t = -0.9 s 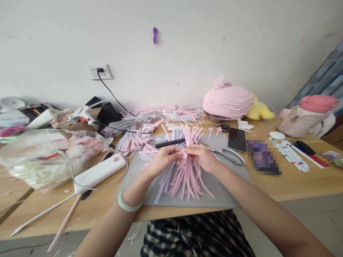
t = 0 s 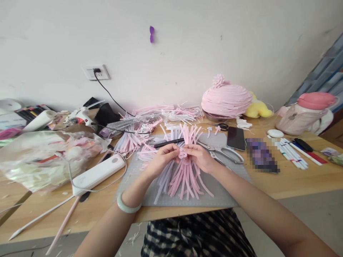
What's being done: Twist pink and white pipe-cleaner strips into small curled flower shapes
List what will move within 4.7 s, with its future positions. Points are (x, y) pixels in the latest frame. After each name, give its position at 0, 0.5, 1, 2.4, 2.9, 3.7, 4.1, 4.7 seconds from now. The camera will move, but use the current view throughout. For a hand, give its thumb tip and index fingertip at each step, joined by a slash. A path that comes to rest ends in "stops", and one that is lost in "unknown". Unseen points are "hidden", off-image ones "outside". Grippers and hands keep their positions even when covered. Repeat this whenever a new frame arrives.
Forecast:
right hand: (183, 151)/(183, 153) (184, 147)/(182, 148) (180, 154)/(182, 159) (183, 156)/(183, 158) (183, 154)/(185, 158) (185, 159)/(188, 162) (184, 159)/(186, 163) (183, 149)/(182, 153)

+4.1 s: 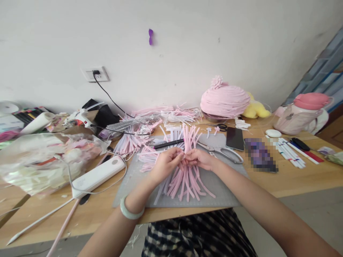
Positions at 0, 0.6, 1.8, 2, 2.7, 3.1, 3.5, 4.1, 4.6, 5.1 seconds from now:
small curled pink pipe-cleaner flower: (184, 156) (181, 151) (182, 150) (181, 147) (181, 146) (180, 151) (218, 129) (223, 123) (199, 122) (183, 138)
left hand: (185, 154)/(184, 158) (181, 148)/(179, 153) (185, 150)/(180, 154) (182, 147)/(179, 152) (180, 147)/(180, 153) (185, 150)/(183, 152) (201, 135)/(199, 136) (215, 124)/(213, 126) (201, 124)/(200, 126) (183, 143)/(186, 140)
right hand: (184, 159)/(186, 164) (183, 150)/(182, 154) (183, 147)/(183, 151) (183, 147)/(181, 148) (182, 149)/(180, 144) (182, 152)/(180, 158) (216, 134)/(213, 138) (223, 123)/(220, 124) (217, 131)/(218, 132) (219, 156)/(225, 158)

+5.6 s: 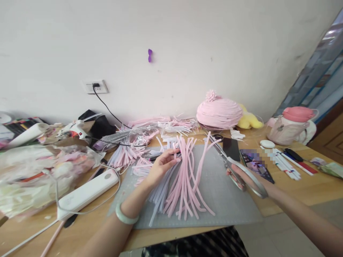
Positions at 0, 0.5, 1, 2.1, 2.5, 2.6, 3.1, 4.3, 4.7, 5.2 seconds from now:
small curled pink pipe-cleaner flower: (177, 154) (178, 155) (174, 148) (168, 157) (172, 150) (172, 151) (173, 153) (178, 157) (180, 156) (199, 142)
large silver scissors: (229, 163) (221, 167) (212, 170) (212, 173) (209, 176) (208, 177) (209, 169) (198, 168) stops
left hand: (178, 161)/(179, 151) (177, 159)/(178, 149) (174, 164)/(175, 148) (172, 155)/(171, 158) (171, 153)/(174, 150) (172, 154)/(175, 150) (173, 153)/(176, 152) (177, 159)/(178, 158) (180, 159)/(180, 160) (180, 164)/(179, 165)

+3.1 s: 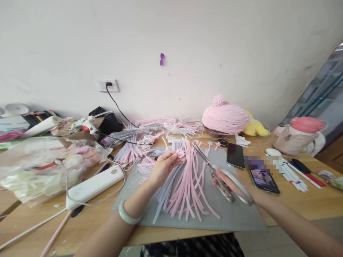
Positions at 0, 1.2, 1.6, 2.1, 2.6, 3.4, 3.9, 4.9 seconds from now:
small curled pink pipe-cleaner flower: (181, 153) (185, 158) (187, 157) (206, 145) hidden hidden (208, 155) (208, 155)
large silver scissors: (216, 171) (209, 169) stops
long pink pipe cleaner: hidden hidden hidden hidden (190, 175) (200, 147) (178, 153) (175, 155)
short white pipe cleaner: hidden hidden hidden hidden hidden (163, 142) (164, 143) (178, 144)
left hand: (180, 154)/(182, 153) (184, 160)/(184, 159) (186, 160)/(186, 161) (185, 165)/(184, 167) (184, 172)/(184, 176) (165, 149)/(167, 147) (173, 149)/(173, 152) (175, 152)/(169, 147)
right hand: (212, 170)/(214, 185) (190, 162)/(184, 161) (187, 160)/(185, 155) (204, 147)/(203, 147) (192, 150)/(192, 154) (198, 124)/(194, 130) (178, 152)/(175, 153) (174, 155)/(172, 155)

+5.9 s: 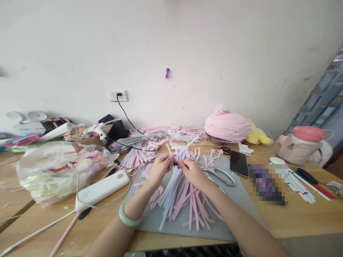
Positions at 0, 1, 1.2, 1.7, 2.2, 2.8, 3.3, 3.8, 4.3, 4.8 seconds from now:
long pink pipe cleaner: (180, 162) (184, 168) (187, 167) (184, 167) (184, 170) (185, 167) (189, 172) (186, 168) (190, 168) (189, 164)
short white pipe cleaner: (183, 151) (196, 155) (203, 165) (177, 156) (196, 157) (179, 161) (205, 179) (184, 162) (187, 173) (195, 158)
left hand: (175, 154)/(177, 159) (181, 162)/(177, 169) (186, 169)/(181, 175) (181, 167)/(177, 172) (182, 162)/(179, 165) (182, 165)/(177, 172) (187, 175)/(183, 180) (180, 161)/(178, 167) (187, 174)/(183, 180) (181, 162)/(178, 168)
right hand: (178, 162)/(178, 170) (181, 165)/(184, 175) (185, 170)/(189, 175) (187, 167)/(187, 173) (183, 174)/(181, 179) (187, 168)/(195, 175) (190, 173)/(193, 176) (185, 172)/(192, 181) (192, 168)/(196, 173) (190, 167)/(190, 174)

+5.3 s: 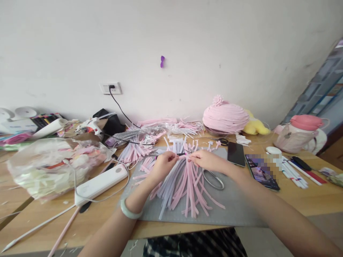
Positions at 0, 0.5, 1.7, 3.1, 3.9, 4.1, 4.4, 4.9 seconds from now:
long pink pipe cleaner: (186, 158) (191, 166) (191, 152) (185, 155) (193, 155) (190, 156) (186, 157) (179, 158)
short white pipe cleaner: (181, 156) (204, 175) (190, 150) (181, 150) (188, 157) (186, 155) (181, 156) (177, 158)
left hand: (180, 158)/(177, 163) (185, 170)/(181, 174) (182, 158)/(177, 162) (176, 156)/(178, 154) (185, 159)/(185, 156) (182, 157)/(183, 153) (180, 156)/(181, 153) (182, 159)/(181, 156)
right hand: (191, 159)/(194, 167) (193, 165)/(197, 168) (196, 151)/(196, 156) (188, 163)/(186, 163) (200, 151)/(198, 150) (198, 154)/(192, 155) (191, 160)/(187, 163) (189, 161)/(185, 161)

